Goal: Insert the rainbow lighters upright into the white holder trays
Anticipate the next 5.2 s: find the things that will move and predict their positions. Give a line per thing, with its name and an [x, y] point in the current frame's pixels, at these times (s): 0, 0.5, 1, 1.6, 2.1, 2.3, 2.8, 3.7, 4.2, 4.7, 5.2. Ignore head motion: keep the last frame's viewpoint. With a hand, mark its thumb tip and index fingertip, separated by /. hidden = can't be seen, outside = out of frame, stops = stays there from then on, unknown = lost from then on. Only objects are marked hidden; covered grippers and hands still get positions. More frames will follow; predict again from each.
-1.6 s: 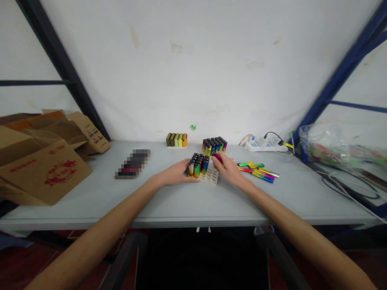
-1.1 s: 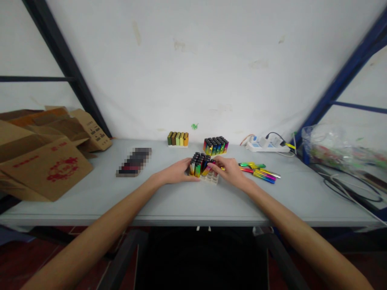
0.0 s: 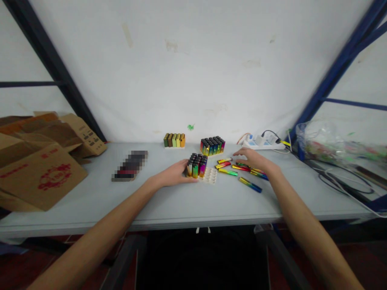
silver and gold lighter: [224, 160] [222, 156] [217, 163] [217, 165] [218, 160] [218, 160] [218, 159] [205, 171] [201, 172] stops
right hand: [236, 161]/[233, 157] [228, 157]/[228, 155] [216, 155]/[214, 154] [211, 159]/[211, 160] [212, 154]/[218, 165] [214, 157]/[222, 166] [212, 157]/[221, 165] [204, 171]/[210, 176] [214, 162]/[217, 169] [222, 166]/[223, 165] [226, 151]/[223, 152]

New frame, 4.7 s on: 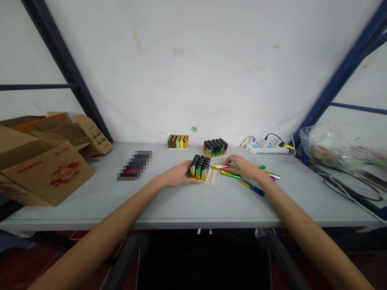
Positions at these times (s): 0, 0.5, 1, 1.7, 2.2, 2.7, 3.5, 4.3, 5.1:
red and gold lighter: [221, 167] [227, 160] [227, 161] [224, 159] [215, 164] [212, 165] stops
green and gold lighter: [231, 174] [231, 174] [231, 174] [231, 174] hidden hidden [228, 171] [228, 159] [229, 158]
right hand: [224, 168]/[225, 167] [228, 153]/[225, 154] [218, 159]/[226, 167] [217, 158]/[219, 163] [214, 161]/[219, 168] [214, 167]/[214, 168] [225, 173]/[228, 171] [226, 154]/[226, 160] [223, 153]/[227, 163]

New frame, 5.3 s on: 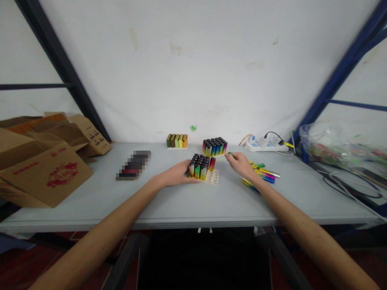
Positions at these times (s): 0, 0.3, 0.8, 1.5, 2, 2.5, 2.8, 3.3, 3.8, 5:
green and gold lighter: [232, 157] [231, 157] [226, 157] [215, 166] [213, 164] stops
green and gold lighter: [246, 165] [246, 165] [246, 165] [246, 165] [246, 165] [246, 165] [245, 163] [238, 151] [231, 153] [232, 158]
right hand: [224, 153]/[232, 163] [225, 156]/[231, 163] [221, 156]/[222, 162] [213, 163]/[219, 169] [209, 169]/[216, 173] [242, 162]/[240, 161] [241, 166]/[239, 165] [233, 152]/[232, 151] [230, 146]/[226, 155] [226, 157]/[232, 164]

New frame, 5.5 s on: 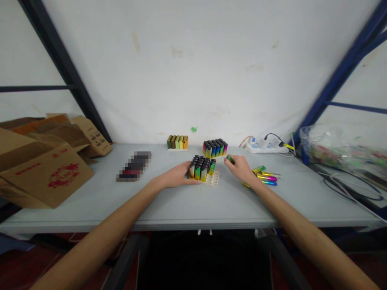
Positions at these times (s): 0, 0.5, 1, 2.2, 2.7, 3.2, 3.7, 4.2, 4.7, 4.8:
green and gold lighter: [231, 160] [228, 159] [217, 167] [212, 170] stops
red and gold lighter: hidden hidden hidden [239, 167] [233, 162] [234, 155] [231, 161] [231, 161] [229, 160] [228, 158]
right hand: [225, 159]/[231, 166] [221, 158]/[224, 162] [218, 161]/[224, 171] [235, 169]/[238, 168] [226, 160]/[230, 165] [226, 153]/[233, 163] [225, 162]/[231, 167] [225, 161]/[231, 167] [222, 160]/[226, 165] [222, 158]/[223, 162]

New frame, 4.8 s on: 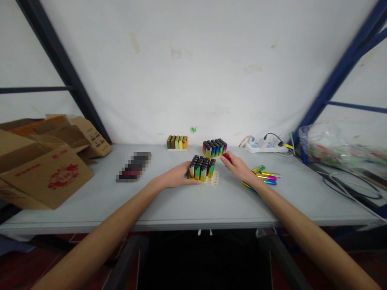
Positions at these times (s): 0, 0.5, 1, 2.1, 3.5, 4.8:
red and gold lighter: [227, 158] [218, 168] [211, 173] stops
blue and gold lighter: [249, 186] hidden hidden hidden [229, 160] [228, 162]
right hand: [221, 158]/[223, 162] [215, 167]/[222, 174] [208, 174]/[215, 176] [209, 174]/[215, 177] [229, 152]/[231, 155] [223, 158]/[224, 157]

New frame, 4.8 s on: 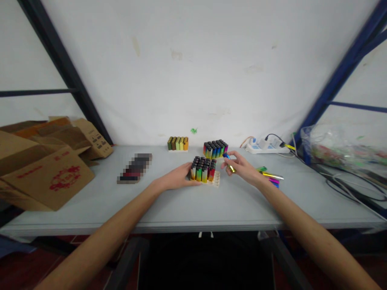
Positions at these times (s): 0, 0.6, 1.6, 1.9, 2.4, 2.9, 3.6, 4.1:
blue and gold lighter: [229, 164] [227, 166] [226, 166] [224, 164] [222, 166] [217, 176] [217, 173] [221, 163]
right hand: [224, 159]/[225, 158] [224, 157]/[230, 170] [224, 161]/[229, 172] [222, 155]/[220, 168] [219, 161]/[218, 163] [217, 170]/[220, 172] [216, 176]/[212, 169] [220, 166]/[220, 154]

